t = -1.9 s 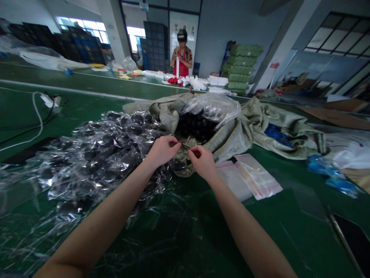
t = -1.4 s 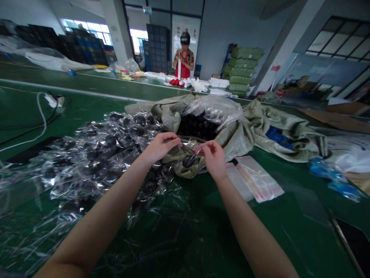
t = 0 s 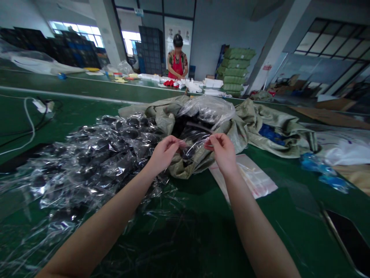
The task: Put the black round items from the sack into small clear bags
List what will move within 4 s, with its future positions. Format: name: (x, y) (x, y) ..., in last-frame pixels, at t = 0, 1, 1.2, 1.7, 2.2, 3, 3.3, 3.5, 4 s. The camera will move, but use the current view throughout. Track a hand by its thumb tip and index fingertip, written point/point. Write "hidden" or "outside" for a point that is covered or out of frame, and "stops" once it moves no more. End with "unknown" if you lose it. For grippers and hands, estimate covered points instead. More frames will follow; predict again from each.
small clear bag containing a black round item: (194, 141) (183, 135) (183, 138) (182, 139) (186, 139) (188, 141) (184, 136) stops
left hand: (181, 144)/(181, 146) (170, 140)/(171, 141) (169, 141)/(170, 142) (168, 141)/(169, 142) (172, 143)/(172, 144) (173, 142)/(172, 144) (168, 139)/(167, 140) stops
right hand: (210, 135)/(210, 139) (192, 149)/(191, 151) (190, 152)/(190, 154) (190, 149)/(191, 152) (200, 139)/(200, 145) (206, 142)/(205, 146) (202, 141)/(202, 146) (191, 145)/(192, 148) (193, 147)/(193, 150)

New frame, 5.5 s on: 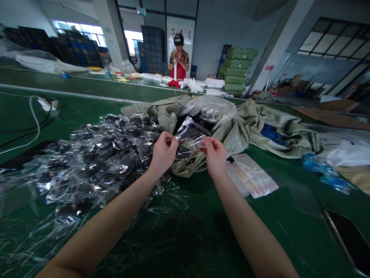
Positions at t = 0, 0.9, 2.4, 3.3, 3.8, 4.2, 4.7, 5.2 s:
small clear bag containing a black round item: (190, 137) (193, 162) (199, 168) (196, 166) (196, 169) (196, 167) (202, 151) (192, 161)
left hand: (175, 140)/(175, 142) (194, 148)/(197, 146) (192, 153)/(196, 153) (193, 146)/(195, 146) (196, 150)/(197, 149) (192, 147)/(193, 147) (144, 120)/(141, 122) (184, 160)/(184, 155)
right hand: (206, 138)/(203, 141) (196, 149)/(193, 149) (202, 156)/(198, 160) (201, 153)/(198, 157) (200, 154)/(196, 156) (200, 154)/(197, 156) (213, 138)/(211, 140) (198, 146)/(199, 146)

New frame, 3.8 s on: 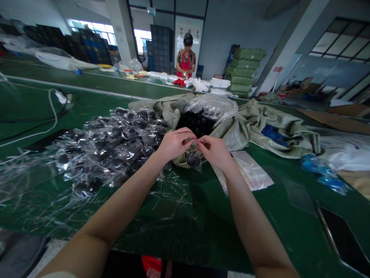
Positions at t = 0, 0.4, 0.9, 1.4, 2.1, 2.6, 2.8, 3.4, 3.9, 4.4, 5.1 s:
small clear bag containing a black round item: (194, 157) (194, 156) (201, 140) (191, 149) (188, 154) (191, 160) (191, 162) (189, 166) (190, 166) stops
left hand: (195, 139)/(196, 139) (192, 137)/(192, 137) (150, 111)/(147, 113) (184, 148)/(185, 146) (182, 149)/(182, 152) (185, 157)/(185, 158) (185, 160)/(185, 161) (183, 155)/(180, 164) (189, 165)/(184, 170) (187, 166)/(184, 171) (186, 172)/(185, 168)
right hand: (198, 143)/(195, 146) (199, 143)/(196, 146) (211, 129)/(209, 131) (197, 135)/(198, 137) (197, 154)/(197, 154) (201, 158)/(200, 157) (200, 161)/(200, 159) (200, 162)/(200, 161) (201, 163)/(201, 158) (200, 169)/(201, 169) (200, 172)/(200, 169)

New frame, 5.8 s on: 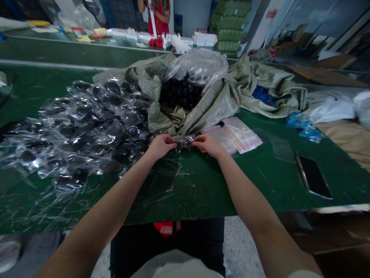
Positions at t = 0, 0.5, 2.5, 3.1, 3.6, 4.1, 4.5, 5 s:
left hand: (177, 145)/(175, 143) (179, 144)/(178, 145) (181, 100)/(178, 98) (188, 91)/(186, 87) (179, 94)/(177, 98) (186, 92)/(182, 91) (182, 100)/(181, 101) (173, 110)/(171, 107)
right hand: (191, 144)/(192, 143) (190, 144)/(191, 143) (206, 140)/(211, 135) (208, 140)/(211, 137) (207, 139)/(210, 136) (206, 140)/(210, 136) (207, 139)/(210, 136) (212, 137)/(211, 138)

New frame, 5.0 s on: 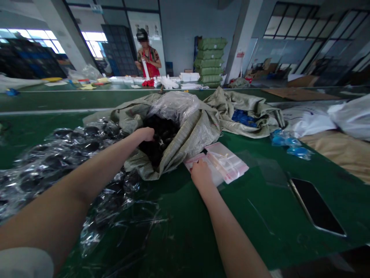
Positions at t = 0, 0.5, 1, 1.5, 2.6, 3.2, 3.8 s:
small clear bag: hidden (196, 163) (188, 160) (143, 162) (149, 148) (151, 144) (138, 144)
black round item: hidden (170, 174) (160, 171) hidden hidden hidden hidden
left hand: (155, 142)/(154, 139) (170, 175)/(174, 166) (164, 175)/(166, 164) (144, 156)/(149, 159) (142, 145)/(141, 147) (147, 152)/(147, 152) (132, 152)/(129, 158)
right hand: (194, 167)/(194, 168) (196, 166)/(196, 166) (192, 151)/(193, 153) (151, 149)/(154, 149) (157, 149)/(158, 152) (162, 147)/(162, 143) (152, 152)/(150, 144)

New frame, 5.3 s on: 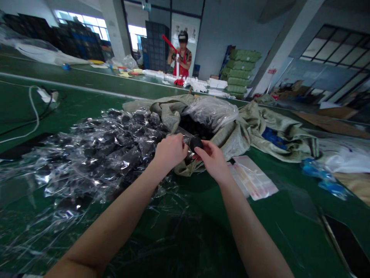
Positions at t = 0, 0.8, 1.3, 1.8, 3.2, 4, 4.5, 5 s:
small clear bag: (184, 141) (185, 139) (186, 139) (188, 141) (196, 143) (195, 141) (195, 144) (194, 146)
left hand: (185, 144)/(182, 146) (191, 148)/(187, 149) (189, 148)/(188, 149) (190, 144)/(189, 147) (187, 138)/(187, 145) (185, 137)/(185, 143) stops
right hand: (194, 148)/(194, 144) (195, 153)/(198, 144) (199, 149)/(201, 144) (198, 152)/(199, 141) (204, 139)/(203, 139) (202, 133)/(203, 138) stops

